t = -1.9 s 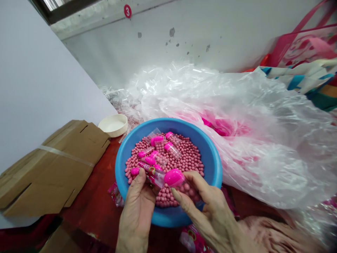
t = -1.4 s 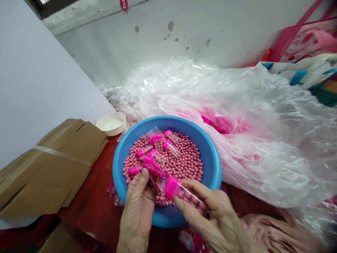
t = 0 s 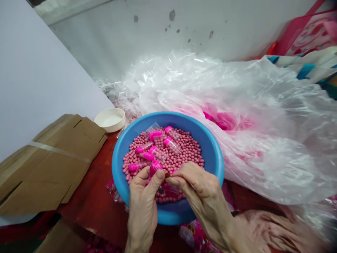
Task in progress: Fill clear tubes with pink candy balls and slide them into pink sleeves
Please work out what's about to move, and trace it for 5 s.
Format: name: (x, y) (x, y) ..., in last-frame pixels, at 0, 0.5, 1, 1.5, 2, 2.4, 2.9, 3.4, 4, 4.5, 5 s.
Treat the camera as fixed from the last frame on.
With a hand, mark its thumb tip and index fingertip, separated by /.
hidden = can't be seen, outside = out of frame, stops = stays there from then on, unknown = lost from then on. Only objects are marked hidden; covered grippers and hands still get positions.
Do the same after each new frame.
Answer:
clear candy tube with pink cap: (176, 174) (179, 179) (182, 184) (193, 199) (190, 194) (186, 191) (186, 190) (180, 186) (176, 184) (178, 184) (175, 184)
pink printed sleeve: (161, 176) (156, 173) (156, 176) (160, 179) (161, 171) (161, 170) (162, 169) (161, 164) (158, 164) (164, 164) (163, 164)
left hand: (163, 168)/(160, 168) (145, 161)/(147, 163) (147, 163)/(149, 164) (156, 167)/(157, 170) (169, 173)/(158, 156) (181, 182)/(169, 169) (177, 182)/(175, 176) (167, 172)/(167, 171) (162, 168)/(167, 176) (174, 177)/(174, 177) (163, 175)/(172, 177)
right hand: (175, 174)/(175, 185) (184, 185)/(176, 177) (186, 193)/(176, 177) (187, 201)/(181, 205) (184, 198)/(181, 187) (181, 196)/(179, 184) (181, 198)/(184, 177) (182, 195)/(183, 171) (178, 193)/(180, 166) (183, 193)/(185, 167) (183, 193)/(182, 169)

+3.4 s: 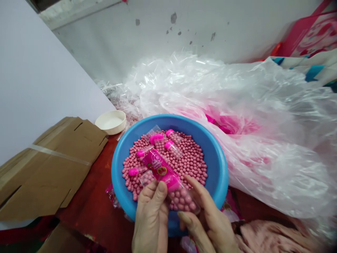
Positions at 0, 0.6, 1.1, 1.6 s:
left hand: (166, 179)/(166, 178) (162, 175)/(167, 183) (174, 185)/(174, 184) (163, 183)/(172, 184)
right hand: (183, 205)/(184, 178) (178, 202)/(180, 172) (184, 202)/(185, 174) (184, 202)/(183, 177)

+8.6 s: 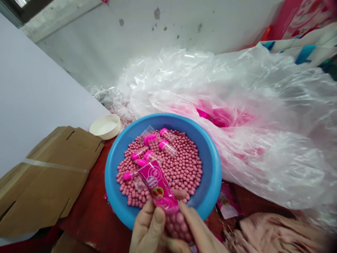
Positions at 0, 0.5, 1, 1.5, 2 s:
clear candy tube with pink cap: hidden (170, 219) (170, 215) (173, 209) (172, 209)
pink printed sleeve: hidden (160, 185) (164, 180) (164, 176) (168, 177)

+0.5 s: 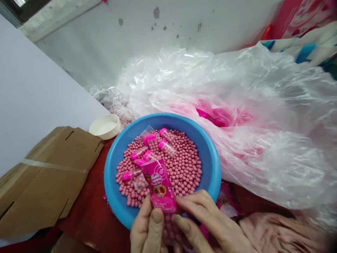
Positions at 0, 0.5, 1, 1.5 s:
clear candy tube with pink cap: (169, 220) (169, 216) (172, 210) (171, 209)
pink printed sleeve: (159, 186) (162, 181) (163, 176) (167, 178)
right hand: (178, 218)/(173, 203) (188, 212)/(172, 198) (184, 196)/(173, 190) (187, 209)/(174, 202)

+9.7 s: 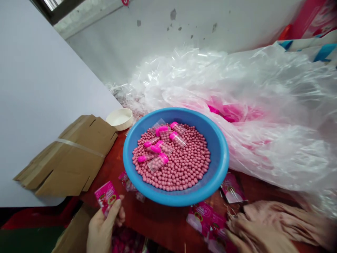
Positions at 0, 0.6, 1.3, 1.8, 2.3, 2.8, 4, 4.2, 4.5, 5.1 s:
pink printed sleeve: (199, 216) (199, 216) (199, 216) (199, 216) (207, 220) (204, 217) (216, 218) (214, 224) (229, 233) (224, 212)
left hand: (123, 198)/(123, 201) (145, 191)/(144, 180) (228, 239)/(221, 212) (263, 225)/(262, 223) (193, 209)/(198, 209) (198, 212)/(198, 204) (193, 209)/(196, 200) (206, 220)/(208, 211) (232, 228)/(236, 236) (239, 231)/(223, 203)

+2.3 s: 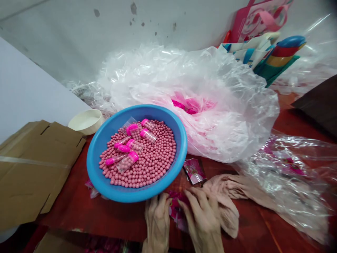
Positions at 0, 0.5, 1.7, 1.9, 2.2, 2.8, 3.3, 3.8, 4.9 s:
pink printed sleeve: (176, 204) (174, 203) (182, 200) (180, 206) (189, 210) (175, 194) (152, 185) (147, 182) (127, 153)
left hand: (165, 198)/(170, 197) (169, 199)/(169, 192) (164, 198)/(167, 189) (173, 205)/(175, 196) (188, 205)/(191, 211) (171, 209)/(168, 187) (145, 180)/(146, 179) (138, 177)/(135, 176) (118, 152)/(114, 146)
right hand: (187, 199)/(185, 193) (183, 196)/(181, 204) (199, 193)/(195, 197) (195, 197)/(193, 204) (195, 212)/(193, 200) (180, 210)/(176, 212) (153, 198)/(153, 197) (159, 186)/(162, 205) (146, 138)/(149, 135)

